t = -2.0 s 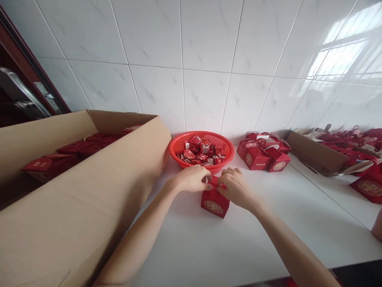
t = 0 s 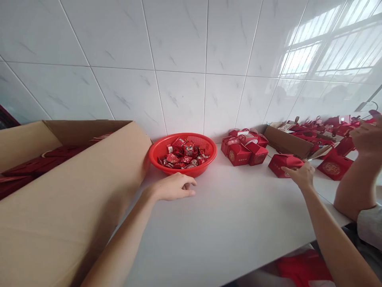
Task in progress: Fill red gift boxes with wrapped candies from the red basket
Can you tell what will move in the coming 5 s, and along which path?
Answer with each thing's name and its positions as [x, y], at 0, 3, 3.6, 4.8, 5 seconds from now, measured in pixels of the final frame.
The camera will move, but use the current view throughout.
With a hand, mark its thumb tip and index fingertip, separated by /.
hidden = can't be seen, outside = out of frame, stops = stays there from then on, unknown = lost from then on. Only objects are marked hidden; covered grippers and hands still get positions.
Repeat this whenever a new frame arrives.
red gift box with rope handles: hidden hidden [214, 158] [201, 198] [197, 198]

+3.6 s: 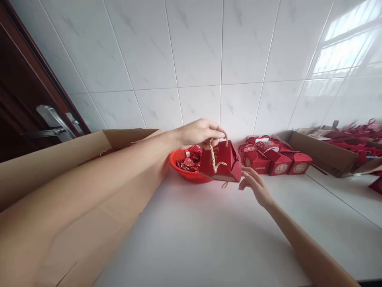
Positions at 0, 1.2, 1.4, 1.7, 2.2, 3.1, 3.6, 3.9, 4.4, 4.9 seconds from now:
red gift box with rope handles: [221, 162] [211, 202] [208, 201] [206, 201] [210, 199] [210, 196] [210, 195] [213, 194] [217, 194] [214, 198]
left hand: [224, 138]/[225, 141] [201, 187]/[202, 184] [205, 196]/[205, 189] [202, 206]/[205, 190] [197, 205]/[199, 215] [207, 202]/[210, 200] [210, 199]/[213, 200] [212, 202]/[215, 204] [219, 199]/[215, 190] [210, 192]/[206, 193]
right hand: [243, 172]/[238, 171] [217, 189]/[217, 183] [214, 183]/[216, 186] [214, 177]/[221, 189] [220, 174]/[227, 188] [216, 186]/[220, 189] [212, 196]/[203, 195] [212, 193]/[213, 190] [223, 189]/[219, 183] [220, 187]/[216, 178]

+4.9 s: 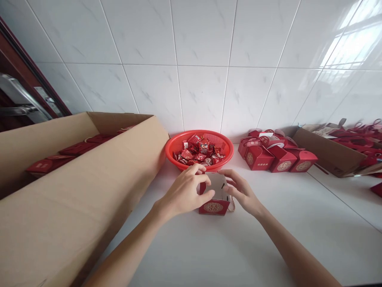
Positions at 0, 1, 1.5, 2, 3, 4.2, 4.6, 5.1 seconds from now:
left hand: [212, 190]/[207, 191] [213, 178]/[214, 174] [197, 140]/[195, 142] [206, 140]/[203, 141] [192, 150]/[197, 148] [232, 154]/[228, 162] [194, 162]/[198, 162] [199, 162]/[202, 161]
right hand: [223, 185]/[218, 175] [223, 185]/[220, 171] [234, 173]/[230, 167] [232, 173]/[229, 168] [243, 166]/[239, 165] [249, 164]/[244, 161] [248, 166]/[244, 166] [245, 167]/[241, 166]

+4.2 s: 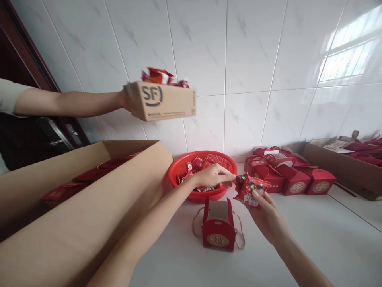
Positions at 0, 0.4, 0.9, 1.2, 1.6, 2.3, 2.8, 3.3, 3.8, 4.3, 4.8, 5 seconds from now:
dark red candy packet: [240, 181] [240, 183] [238, 186] [237, 186] [236, 187] stops
left hand: [235, 177]/[232, 185] [199, 185]/[203, 184] [204, 185]/[207, 183] [211, 179]/[209, 175] [204, 189]/[207, 183] [205, 165]/[205, 172] [188, 175]/[193, 174] [197, 170]/[196, 173] [181, 180]/[188, 178] [183, 181]/[188, 179] [187, 182]/[186, 181] [186, 183]/[185, 183]
right hand: [254, 189]/[248, 185] [253, 191]/[249, 190] [250, 193]/[247, 190] [249, 193]/[245, 190] [248, 193]/[244, 191] stops

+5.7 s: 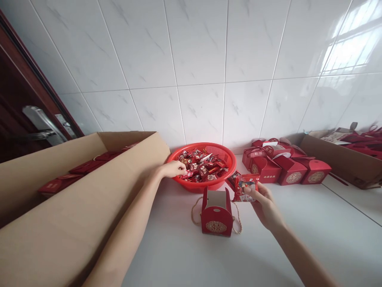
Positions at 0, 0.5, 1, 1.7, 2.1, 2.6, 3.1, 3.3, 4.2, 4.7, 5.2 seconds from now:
dark red candy packet: [232, 179] [232, 180] [231, 180] [234, 178] [234, 180] [212, 182] [213, 199] hidden hidden hidden hidden
red and white patterned candy packet: [187, 174] [196, 164] [199, 167] stops
small orange-red wrapped candy: hidden hidden [190, 164] [214, 177] hidden hidden hidden hidden hidden hidden hidden
left hand: [188, 175]/[181, 177] [194, 164]/[189, 169] [190, 158]/[195, 154] [220, 182]/[228, 175] [223, 180]/[227, 173] [209, 174]/[215, 176] [212, 185]/[216, 182] [216, 197]/[219, 188] [189, 185]/[191, 180] [192, 176]/[192, 171] [195, 158]/[194, 156]

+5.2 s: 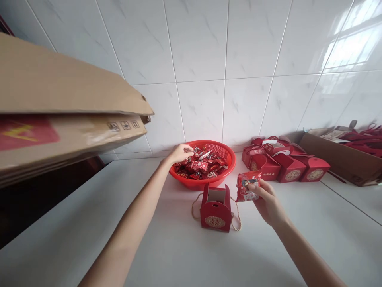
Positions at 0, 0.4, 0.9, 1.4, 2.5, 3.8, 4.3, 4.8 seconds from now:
large red snack packet with cartoon: [248, 186] [250, 185] [246, 182] [244, 182] [202, 194] [210, 205] [213, 205] hidden
small red and silver wrapped candy: [196, 151] [199, 151] [201, 155] [215, 178] hidden hidden hidden hidden
left hand: [195, 156]/[194, 154] [201, 152]/[199, 149] [202, 157]/[202, 151] [213, 179]/[217, 173] [214, 229]/[212, 183] [216, 239]/[215, 193] [222, 225]/[219, 188] [216, 210]/[218, 195]
right hand: [249, 183]/[245, 183] [249, 183]/[247, 184] [249, 177]/[245, 178] [247, 177]/[241, 176] [209, 197]/[213, 190] [223, 206]/[223, 216] [225, 205]/[217, 186] [227, 199]/[223, 204]

